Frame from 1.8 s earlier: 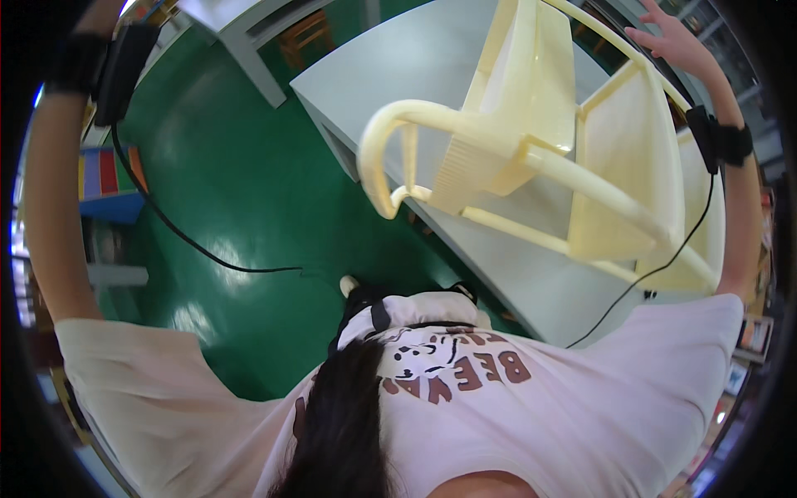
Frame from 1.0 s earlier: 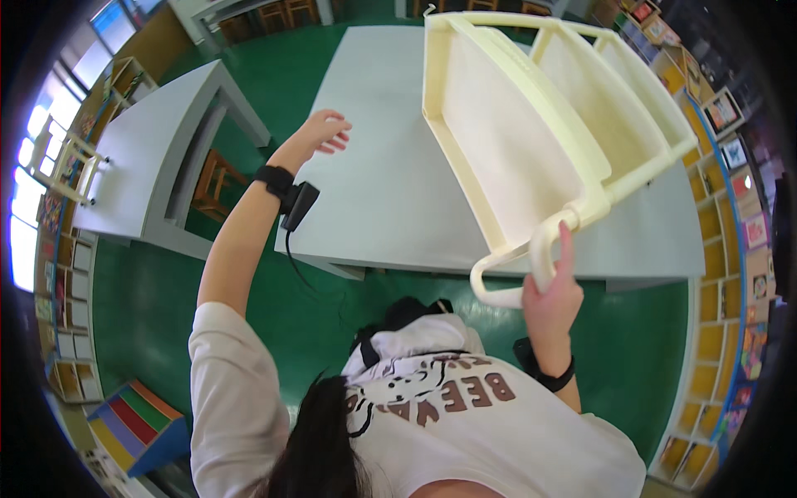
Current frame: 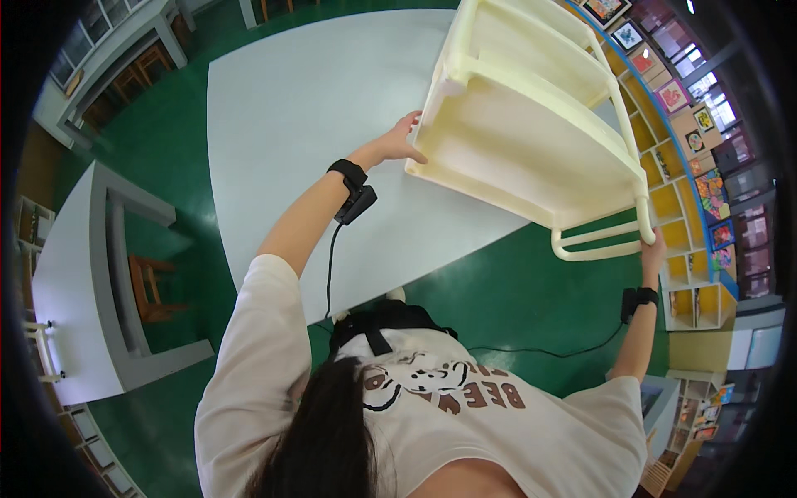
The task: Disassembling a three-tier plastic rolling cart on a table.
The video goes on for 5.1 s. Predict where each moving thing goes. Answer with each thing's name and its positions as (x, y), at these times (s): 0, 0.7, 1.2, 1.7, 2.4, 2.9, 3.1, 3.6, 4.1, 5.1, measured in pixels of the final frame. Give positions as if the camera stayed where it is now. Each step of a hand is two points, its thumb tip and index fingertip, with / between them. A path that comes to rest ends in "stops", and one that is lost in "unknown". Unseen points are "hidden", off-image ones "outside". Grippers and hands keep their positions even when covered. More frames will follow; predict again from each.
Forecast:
cream plastic cart frame with two shelves: (538, 50) (502, 68) (437, 93) (443, 105) (443, 108) (449, 115) (442, 110) (474, 69) (459, 65) (475, 69)
cream plastic tray with drawer: (523, 143) (531, 187) (537, 182) (536, 195) (532, 195) (537, 212) (537, 239) (524, 222) (528, 225) (535, 199)
cream U-shaped cart handle: (604, 240) (609, 238) (605, 224) (601, 229) (604, 220) (617, 223) (633, 212) (610, 239) (619, 232) (603, 239)
left hand: (427, 159)/(421, 110) (427, 213)/(426, 173) (394, 164)/(412, 156) (406, 201)/(418, 190) (420, 191)/(419, 189) (426, 184)/(419, 183) (418, 170)/(414, 171) (390, 170)/(385, 168) (357, 166)/(356, 165) (563, 275)/(566, 208)
right hand: (643, 231)/(649, 229) (610, 271)/(639, 261) (413, 207)/(430, 208) (420, 213)/(432, 207) (426, 227)/(420, 210) (424, 234)/(427, 228) (420, 265)/(425, 257) (421, 251)/(424, 247) (430, 273)/(433, 272) (443, 250)/(441, 231)

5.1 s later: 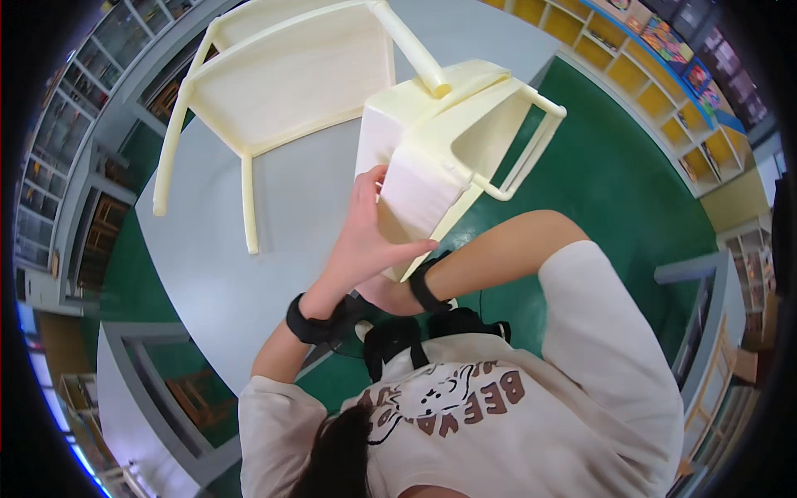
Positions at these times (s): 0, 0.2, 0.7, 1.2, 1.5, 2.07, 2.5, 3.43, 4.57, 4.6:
cream plastic tray with drawer: (442, 149) (444, 147) (438, 165) (406, 238) (359, 329) (201, 437) (129, 425) (135, 219) (173, 168) (174, 169)
cream U-shaped cart handle: (526, 149) (532, 150) (543, 157) (514, 256) (456, 337) (361, 439) (249, 436) (231, 301) (167, 276) (168, 277)
left hand: (430, 240)/(390, 162) (425, 224)/(381, 173) (386, 252)/(346, 216) (358, 329)/(321, 294) (342, 425)/(302, 389) (200, 494)/(165, 481) (145, 457)/(129, 476) (204, 377)/(196, 329) (167, 311)/(169, 281) (169, 311)/(168, 279)
right hand: (361, 256)/(345, 241) (362, 274)/(340, 267) (386, 313)/(371, 307) (472, 199)/(461, 145) (440, 279)/(420, 252) (240, 403)/(180, 389) (83, 387)/(53, 360) (102, 185)/(102, 158) (150, 128)/(164, 107) (151, 127)/(166, 105)

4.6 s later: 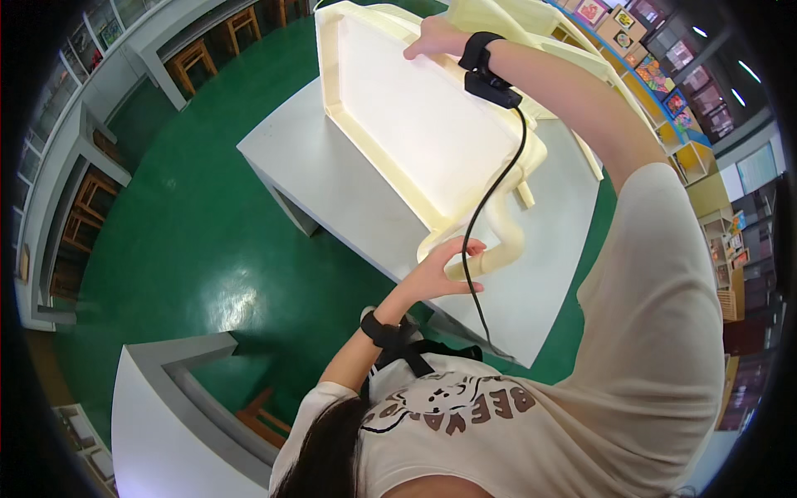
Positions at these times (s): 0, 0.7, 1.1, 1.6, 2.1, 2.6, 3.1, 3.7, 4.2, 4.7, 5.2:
cream plastic tray with drawer: (420, 118) (422, 115) (412, 118) (411, 109) (399, 108) (449, 103) (439, 102) (430, 105) (426, 106) (426, 118) (425, 116)
cream U-shaped cart handle: (482, 243) (484, 235) (455, 214) (406, 213) (407, 220) (490, 229) (484, 235) (484, 237) (484, 233) (490, 235) (492, 229)
left hand: (478, 286)/(485, 245) (493, 232)/(510, 233) (465, 273)/(464, 259) (444, 274)/(435, 272) (439, 278)/(433, 280) (484, 227)/(502, 228) (491, 196)/(488, 210) (494, 190)/(495, 195) (498, 188)/(495, 191) (506, 192)/(497, 195) (509, 187)/(501, 187)
right hand: (407, 54)/(426, 42) (383, 53)/outside (561, 146)/(563, 73) (433, 230)/(466, 192) (430, 215)/(456, 191) (466, 176)/(511, 148) (469, 169)/(511, 142) (466, 168)/(502, 144) (463, 162)/(499, 142) (480, 146)/(500, 108) (483, 137)/(501, 102)

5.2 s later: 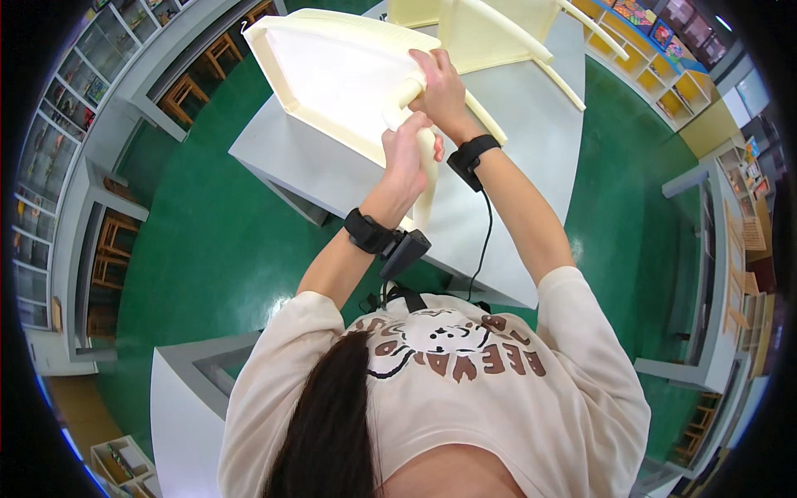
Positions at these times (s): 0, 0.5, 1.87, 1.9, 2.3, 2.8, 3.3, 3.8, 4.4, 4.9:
cream U-shaped cart handle: (425, 159) (424, 159) (389, 169) (386, 168) (371, 173) (383, 173) (384, 171) (416, 152) (405, 181) (454, 208)
left hand: (428, 116)/(423, 120) (422, 118)/(417, 124) (407, 174)/(404, 158) (405, 176)/(404, 166) (394, 173)/(393, 178) (412, 172)/(407, 184) (405, 180)/(403, 175) (404, 110)/(410, 115) (393, 158)/(402, 142) (425, 197)/(428, 173)
right hand: (411, 86)/(413, 51) (403, 88)/(405, 51) (403, 135)/(429, 97) (401, 135)/(426, 99) (400, 135)/(422, 106) (402, 133)/(427, 108) (405, 146)/(428, 105) (404, 108)/(412, 56) (409, 91)/(421, 44) (409, 93)/(418, 48)

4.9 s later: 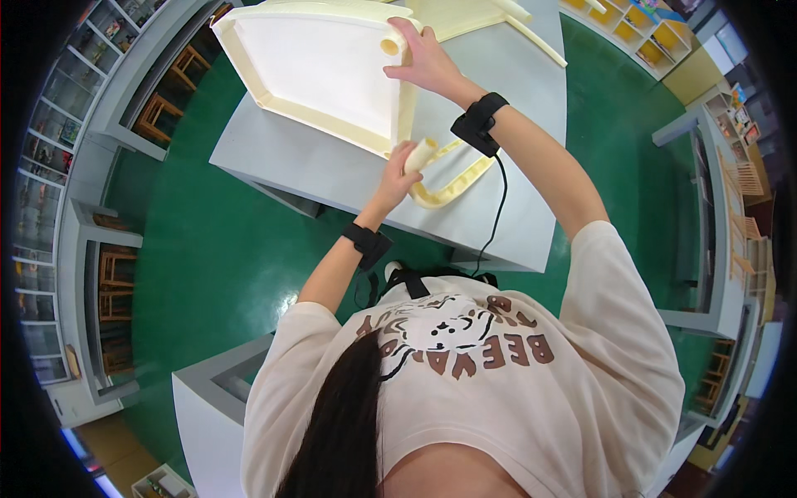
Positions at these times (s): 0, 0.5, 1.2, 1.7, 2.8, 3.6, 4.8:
cream plastic tray with drawer: (321, 72) (341, 74) (352, 80) (362, 83) (362, 83) (370, 78) (370, 78)
cream U-shaped cart handle: (451, 178) (469, 168) (475, 160) stops
left hand: (420, 171)/(419, 146) (436, 179)/(429, 166) (366, 174)/(357, 154) (383, 158)/(381, 144) (367, 170)/(360, 149) (487, 175)/(484, 167) (628, 115)/(623, 116)
right hand: (389, 67)/(392, 20) (401, 61)/(417, 25) (427, 77)/(445, 57) (452, 75)/(462, 72) (664, 251)/(665, 230) (771, 318)/(763, 286) (716, 63)/(707, 56)

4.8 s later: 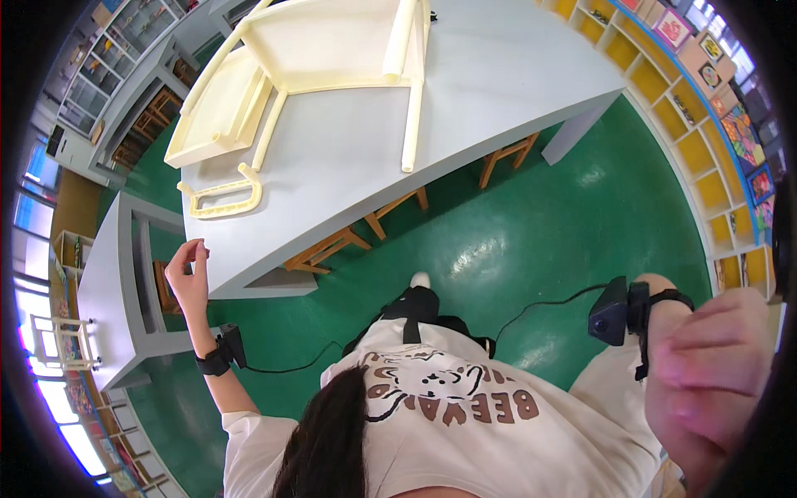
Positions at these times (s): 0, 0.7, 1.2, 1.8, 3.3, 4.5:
left hand: (201, 242)/(203, 240) (249, 146)/(247, 144) (268, 151)/(266, 149) (406, 68)/(381, 56) (423, 14)/(404, 21) (407, 30)/(393, 23)
right hand: (658, 456)/(666, 383) outside outside outside (425, 5)/outside (411, 26)/(392, 5)

